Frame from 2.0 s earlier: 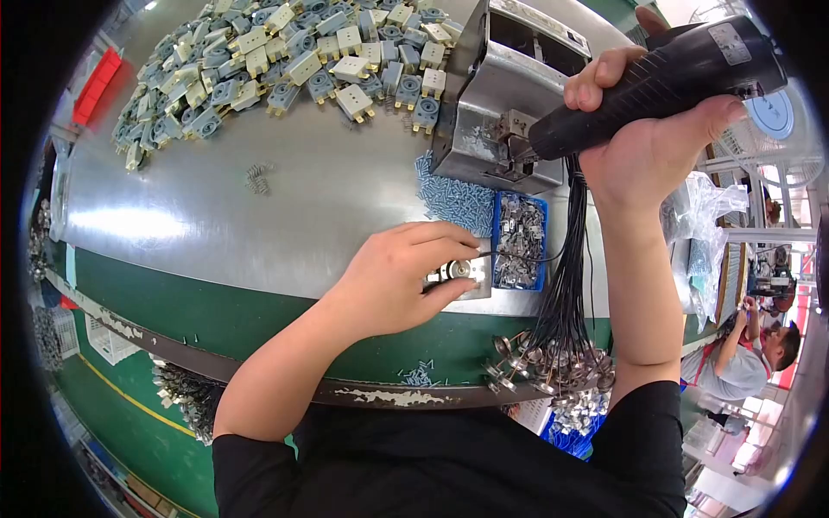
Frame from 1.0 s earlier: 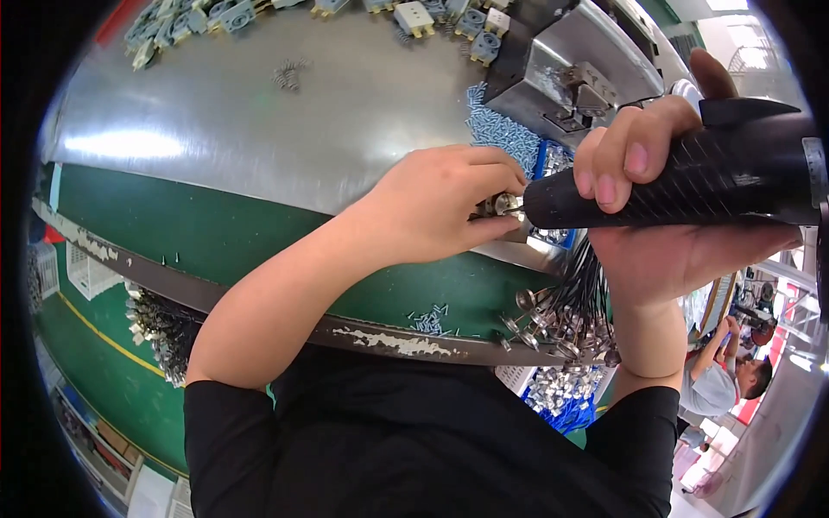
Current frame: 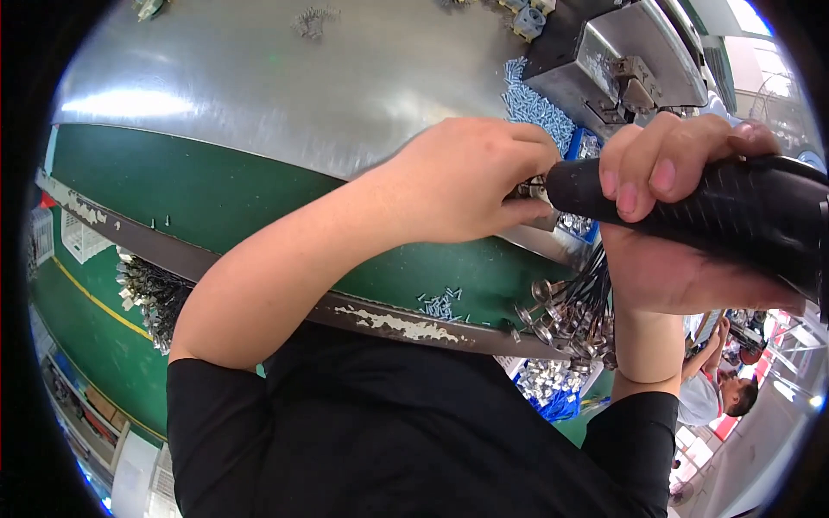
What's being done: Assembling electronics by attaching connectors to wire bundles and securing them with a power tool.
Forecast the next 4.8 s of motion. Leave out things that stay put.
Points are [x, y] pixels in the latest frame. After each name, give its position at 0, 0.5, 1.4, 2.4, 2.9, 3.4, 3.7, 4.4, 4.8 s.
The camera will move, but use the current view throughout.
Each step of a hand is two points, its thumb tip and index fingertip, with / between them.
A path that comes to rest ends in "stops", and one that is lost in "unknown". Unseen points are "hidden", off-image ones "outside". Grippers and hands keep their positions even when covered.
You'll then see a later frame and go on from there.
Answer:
black electric screwdriver: [700, 210] [694, 210] [697, 108] [705, 112] stops
assembled thermostat with black lead: [531, 189] [526, 190] [519, 219] [534, 204] [792, 179] hidden hidden hidden hidden
round metal capsule with black lead: hidden hidden hidden hidden hidden hidden hidden [566, 304] [505, 203]
left hand: [541, 213]/[533, 180] [538, 214]/[534, 180] [523, 232]/[533, 212] [533, 226]/[532, 207] [526, 297]/[534, 271] [521, 336]/[544, 312] [522, 338]/[540, 313] [537, 325]/[570, 273] [528, 234]/[527, 199]
right hand: [766, 360]/[746, 92] [771, 355]/[735, 80] [743, 175]/[722, 109] [549, 228]/[561, 189] [783, 170]/[763, 147] [696, 141]/[696, 127] [610, 242]/[608, 222] [605, 259]/[618, 236] [568, 202]/[574, 184]

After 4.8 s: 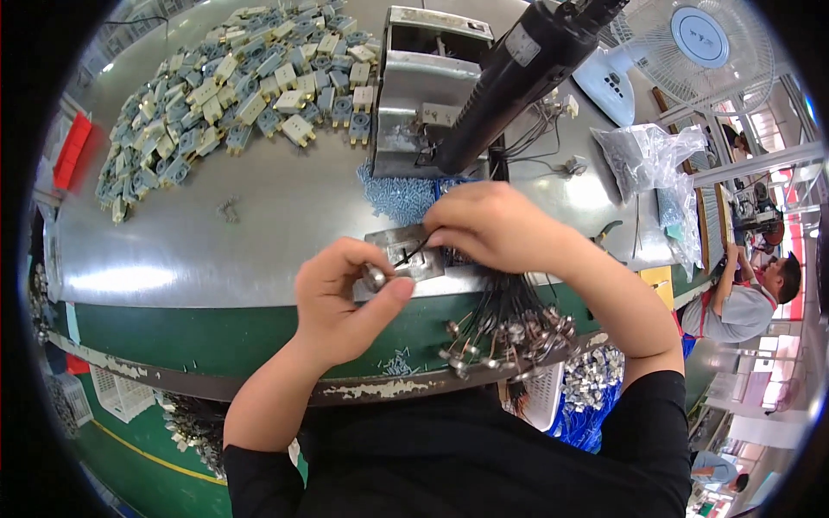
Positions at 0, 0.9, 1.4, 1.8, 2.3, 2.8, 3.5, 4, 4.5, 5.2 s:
round metal capsule with black lead: [376, 276] [345, 242] [376, 234] [399, 260] [414, 286] [400, 293] [389, 266] [367, 225] [391, 267] [390, 254]
left hand: [403, 288]/[388, 266] [346, 241]/[350, 238] [380, 241]/[395, 217] [390, 265]/[426, 243] [414, 309]/[433, 272] [408, 334]/[399, 279] [390, 269]/[390, 253] [360, 223]/[357, 211] [374, 252]/[406, 271] [387, 255]/[397, 239]
right hand: [437, 246]/[435, 230] [424, 254]/[397, 234] [427, 249]/[420, 229] [432, 252]/[430, 232] [439, 287]/[454, 274] [423, 282]/[445, 275] [418, 253]/[410, 243] [411, 250]/[377, 213] [435, 262]/[403, 243] [435, 250]/[397, 217]

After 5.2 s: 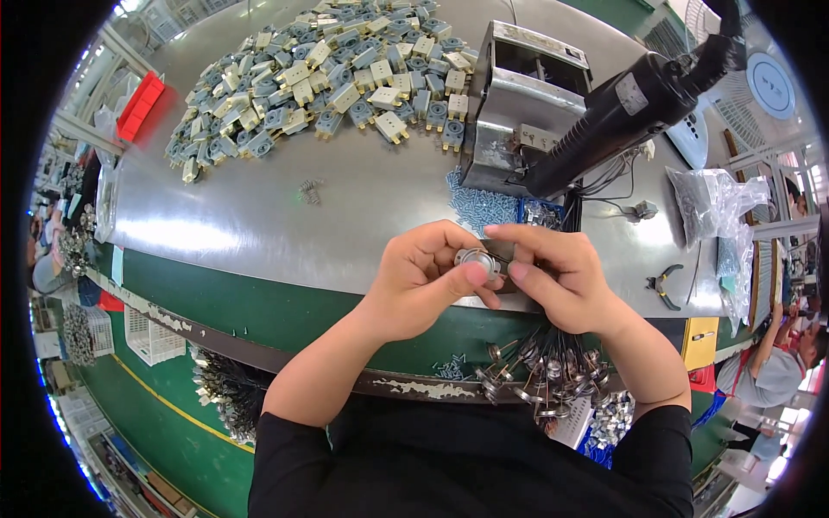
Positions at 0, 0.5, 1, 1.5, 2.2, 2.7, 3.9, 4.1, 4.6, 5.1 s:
round metal capsule with black lead: [477, 265] [515, 267] [478, 291] [482, 294] [548, 285] [594, 289] [558, 281] [550, 291] [572, 276] [556, 210]
grey and cream switch block: hidden hidden hidden [356, 146] [470, 239] [479, 262] stops
left hand: [473, 266]/[482, 252] [388, 162]/[397, 135] [352, 155]/[361, 137] [342, 153]/[351, 135] [471, 258]/[463, 213] [472, 279]/[476, 249] [366, 119]/[363, 123] [384, 135]/[382, 126] [469, 251]/[480, 239] [484, 282]/[486, 261]
right hand: [518, 268]/[488, 231] [544, 258]/[536, 237] [540, 251]/[544, 245] [542, 247]/[548, 239] [561, 239]/[566, 232] [580, 250]/[586, 242] [571, 261]/[560, 245] [577, 272]/[567, 259] [598, 277]/[574, 270] [586, 227]/[556, 227]

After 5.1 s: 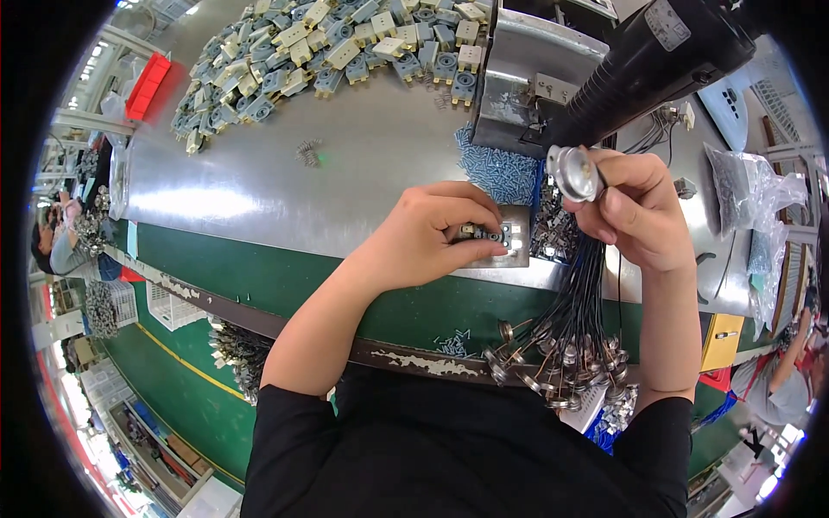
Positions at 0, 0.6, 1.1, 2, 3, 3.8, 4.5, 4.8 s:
round metal capsule with black lead: [574, 174] [475, 207] [490, 232] [496, 236] [505, 235] [494, 232] stops
left hand: [493, 252]/[496, 229] [488, 233]/[487, 185] [500, 249]/[499, 210] [499, 256]/[497, 225] [508, 254]/[504, 224] [498, 249]/[501, 222] [497, 254]/[492, 220] [496, 253]/[502, 220]
right hand: [610, 197]/[574, 194] [524, 209]/[513, 202] [541, 228]/[531, 217] [533, 237]/[527, 225] [552, 222]/[531, 215] [538, 217]/[533, 202] [523, 224]/[517, 199] [528, 220]/[530, 199]

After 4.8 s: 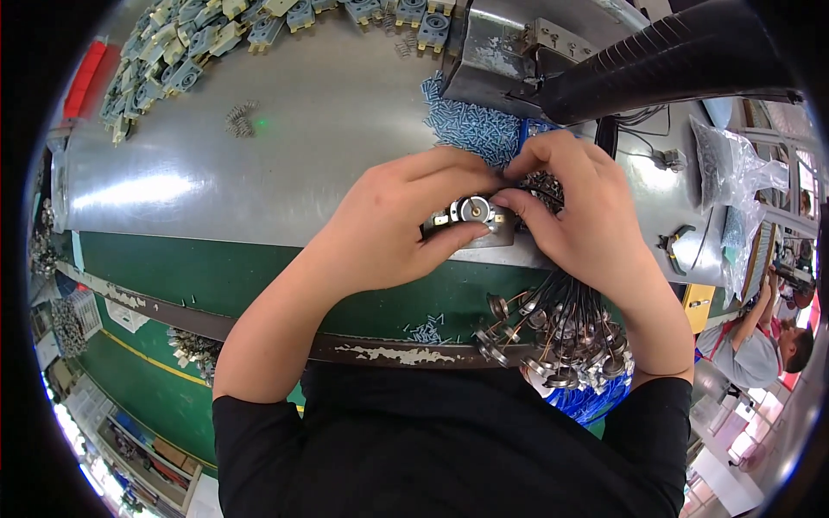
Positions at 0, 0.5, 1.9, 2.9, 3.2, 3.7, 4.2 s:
black electric screwdriver: [674, 62] [691, 61] [716, 112] [672, 197] [639, 233] [685, 196] [725, 34]
right hand: [512, 191]/[519, 167] [797, 183]/outside unknown

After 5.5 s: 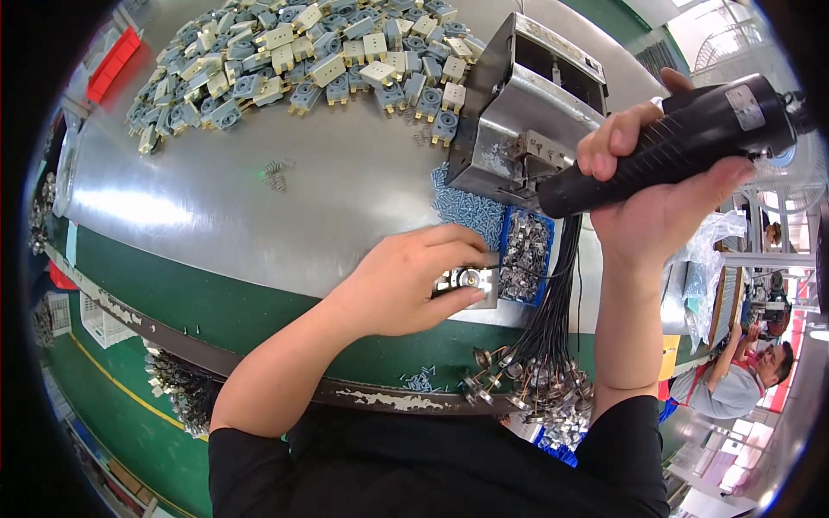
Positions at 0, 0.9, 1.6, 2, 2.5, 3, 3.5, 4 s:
black electric screwdriver: [667, 145] [647, 230] [602, 244] [590, 259] [556, 284] [551, 230] [533, 257] [535, 290]
left hand: [471, 294]/[482, 261] [476, 287]/[469, 275] [476, 296]/[467, 271] [476, 296]/[470, 270] stops
right hand: [764, 184]/[649, 62] [764, 303]/[632, 94] [717, 335]/[573, 98] [713, 361]/[587, 107] [668, 420]/[558, 231] [692, 387]/[576, 171] [662, 423]/[530, 179] [659, 433]/[519, 175]

